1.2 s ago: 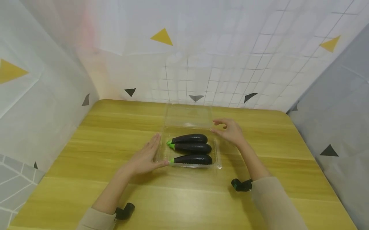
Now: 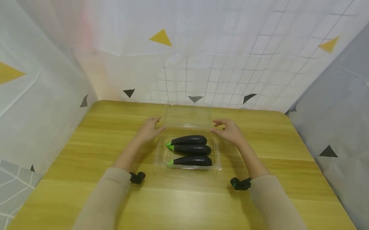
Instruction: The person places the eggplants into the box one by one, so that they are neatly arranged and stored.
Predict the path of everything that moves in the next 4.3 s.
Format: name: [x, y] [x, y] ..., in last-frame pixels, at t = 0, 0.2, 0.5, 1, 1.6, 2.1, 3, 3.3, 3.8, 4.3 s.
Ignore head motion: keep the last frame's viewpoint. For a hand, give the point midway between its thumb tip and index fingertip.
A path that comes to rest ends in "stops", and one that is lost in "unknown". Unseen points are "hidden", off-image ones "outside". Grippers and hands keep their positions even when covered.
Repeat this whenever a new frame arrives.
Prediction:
left hand: [167, 122] [168, 121] [169, 121] [168, 122] [168, 123] [168, 123] [164, 114] [164, 116] [163, 109] [163, 110]
right hand: [215, 125] [215, 125] [216, 125] [217, 124] [217, 128] [218, 126] [218, 125] [222, 120] [222, 121] [227, 115]

